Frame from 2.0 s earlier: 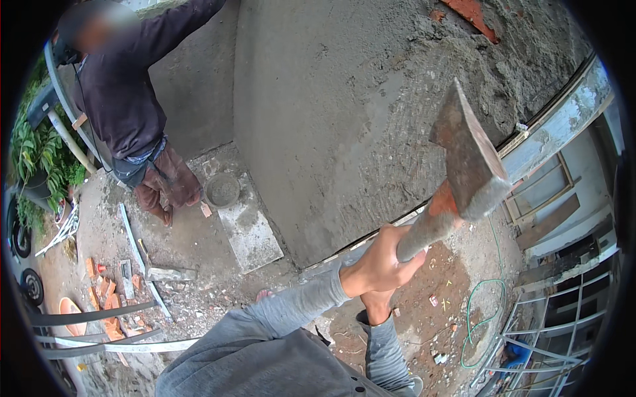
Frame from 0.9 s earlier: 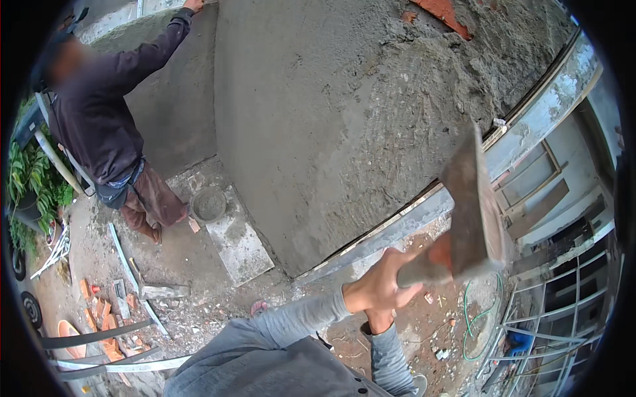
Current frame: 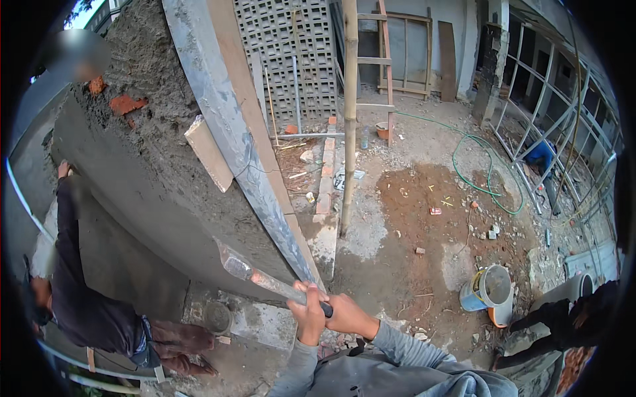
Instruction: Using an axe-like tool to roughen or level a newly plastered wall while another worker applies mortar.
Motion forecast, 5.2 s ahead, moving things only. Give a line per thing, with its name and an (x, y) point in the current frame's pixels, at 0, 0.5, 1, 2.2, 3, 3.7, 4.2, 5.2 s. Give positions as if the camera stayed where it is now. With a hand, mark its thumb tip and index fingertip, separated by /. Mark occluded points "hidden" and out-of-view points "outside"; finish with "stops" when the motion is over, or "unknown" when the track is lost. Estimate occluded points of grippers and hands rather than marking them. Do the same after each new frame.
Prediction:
rusty hatchet with orange and grey handle: (266, 283) (376, 298) hidden (417, 263) (394, 245) (378, 255) (376, 256) (383, 256)
left hand: (313, 286)/(312, 296) (374, 334)/(364, 325) (331, 338)/(320, 333) (340, 338)/(339, 340) (292, 242)/(265, 253) (295, 244)/(267, 249) (297, 243)/(268, 249) (289, 237)/(264, 235)
right hand: (321, 316)/(321, 307) (386, 327)/(389, 328) (423, 368)/(426, 369) (417, 269)/(420, 273) (411, 250)/(411, 248) (390, 240)/(393, 239) (384, 242)/(388, 241) (393, 238)/(397, 238)

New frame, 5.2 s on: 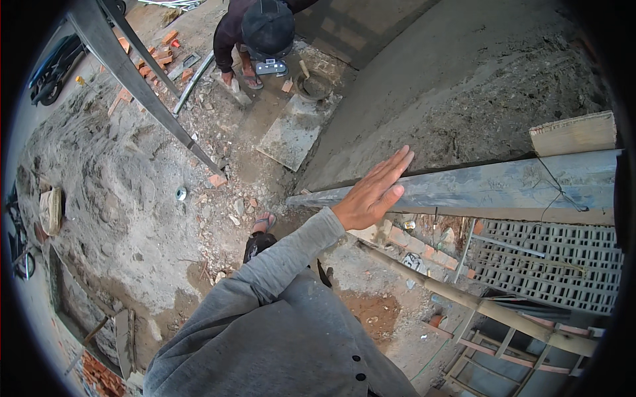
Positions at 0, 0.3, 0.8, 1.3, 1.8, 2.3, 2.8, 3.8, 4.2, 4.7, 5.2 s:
rusty hatchet with orange and grey handle: (325, 275) (320, 289) (318, 265) (423, 290) (436, 325) (386, 304) (380, 286) (430, 186) (467, 180) (453, 172) (456, 237)
left hand: (400, 189)/(408, 156) (339, 201)/(342, 186) (250, 199)/(253, 185) (238, 189)/(245, 179) (253, 178)/(261, 171) (251, 171)/(262, 165) (255, 162)/(263, 157) (278, 162)/(290, 152) (320, 215)/(360, 184) (291, 180)/(304, 167) (276, 161)/(286, 151)
right hand: (339, 292)/(337, 296) (319, 301)/(317, 304) (292, 288)/(296, 291) (373, 298)/(363, 271) (390, 300)/(380, 266) (340, 273)/(357, 254) (341, 255)/(345, 228) (376, 153)/(375, 158) (420, 172)/(405, 168) (402, 155)/(389, 166) (413, 190)/(410, 181)

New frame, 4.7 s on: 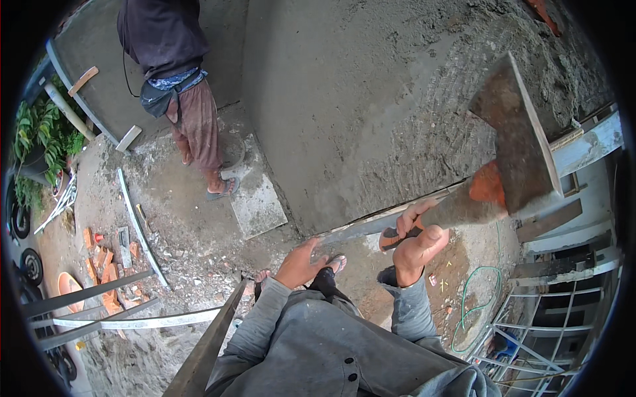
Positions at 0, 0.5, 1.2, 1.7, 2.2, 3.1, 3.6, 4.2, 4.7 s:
rusty hatchet with orange and grey handle: (467, 201) (498, 250) (423, 179) (420, 169) (423, 165) (432, 142) (333, 170) (436, 170) (431, 137)
left hand: (326, 258)/(319, 238) (299, 257)/(294, 241) (290, 255)/(286, 241) (286, 252)/(282, 238) (277, 253)/(275, 240) (277, 247)/(274, 234) (309, 256)/(303, 231) (389, 216)/(383, 206) (382, 216)/(374, 209)
right hand: (439, 233)/(414, 220) (464, 252)/(437, 219) (408, 200)/(395, 211) (402, 194)/(388, 206) (408, 194)/(385, 204) (412, 168)/(392, 183) (343, 213)/(324, 220) (398, 168)/(396, 175) (388, 157)/(387, 172)

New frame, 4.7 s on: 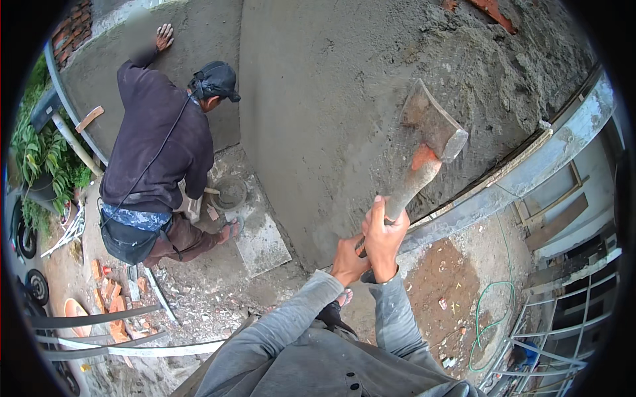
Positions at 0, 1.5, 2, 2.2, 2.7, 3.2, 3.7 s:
rusty hatchet with orange and grey handle: (417, 174) (425, 169) (445, 201) (442, 234) (448, 182) (441, 182) (448, 178)
left hand: (377, 253)/(369, 247) (393, 258)/(386, 244) (397, 269)/(390, 257) (398, 262)/(389, 253) (396, 264)/(385, 258) (398, 275)/(387, 266) (398, 269)/(389, 261)
right hand: (375, 201)/(374, 214) (385, 201)/(385, 214) (391, 219)/(390, 232) (394, 232)/(391, 243) (400, 208)/(400, 225) (391, 223)/(392, 237) (399, 216)/(396, 231)

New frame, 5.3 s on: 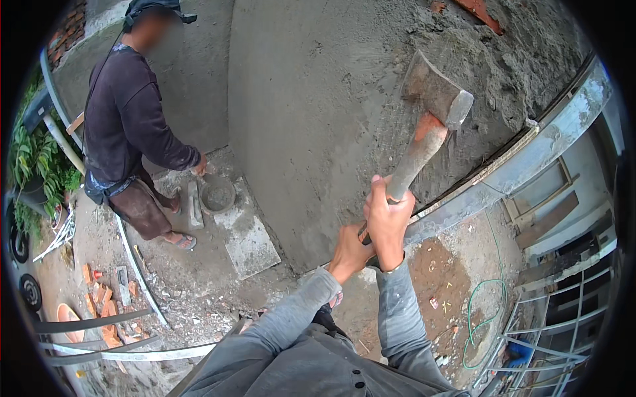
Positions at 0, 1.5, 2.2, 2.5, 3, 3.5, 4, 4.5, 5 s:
rusty hatchet with orange and grey handle: (422, 147) (457, 160) (412, 146) (480, 229) (464, 194) (417, 145) (414, 154) (406, 155) (331, 172)
left hand: (385, 243)/(377, 235) (398, 244)/(387, 237) (377, 257)/(369, 252) (392, 248)/(383, 235) (391, 248)/(384, 242) (388, 254)/(379, 255) (384, 260)/(376, 262) (382, 262)/(375, 263) (373, 275)/(368, 271)
right hand: (379, 180)/(380, 194) (392, 183)/(396, 201) (365, 185)/(370, 200) (394, 205)/(395, 221) (391, 198)/(392, 212) (374, 186)/(379, 199) (373, 200)/(376, 215) (366, 198)/(371, 209) (331, 218)/(339, 227)

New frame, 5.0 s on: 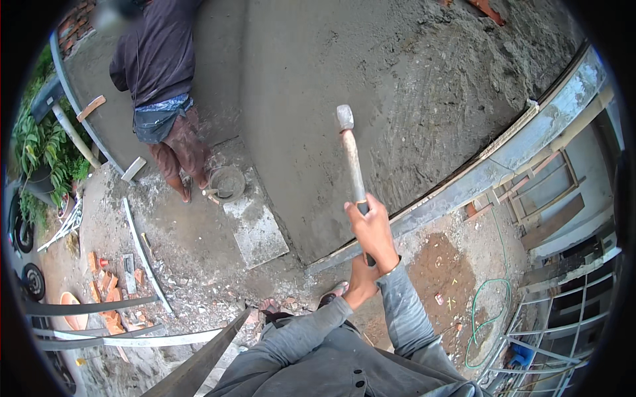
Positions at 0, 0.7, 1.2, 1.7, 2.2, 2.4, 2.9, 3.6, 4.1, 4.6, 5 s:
rusty hatchet with orange and grey handle: (353, 159) (396, 218) (424, 211) (429, 221) (407, 223) (441, 228) (487, 209) (451, 159) (442, 148) (340, 204) (345, 211)
left hand: (388, 262)/(383, 259) (391, 277)/(387, 266) (411, 294)/(406, 291) (413, 301)/(407, 294) (402, 301)/(401, 291) (413, 279)/(413, 265) (422, 275)/(416, 264) (413, 255)/(407, 248) (420, 246)/(412, 241) (378, 284)/(373, 283) (377, 290)/(374, 295)
right hand: (352, 203)/(359, 212) (363, 247)/(368, 255) (392, 250)/(397, 262) (399, 258)/(403, 272) (385, 258)/(387, 269) (398, 245)/(399, 259) (428, 234)/(425, 252) (406, 203)/(409, 225) (404, 192)/(407, 210) (339, 249)/(345, 255) (343, 257)/(346, 259)

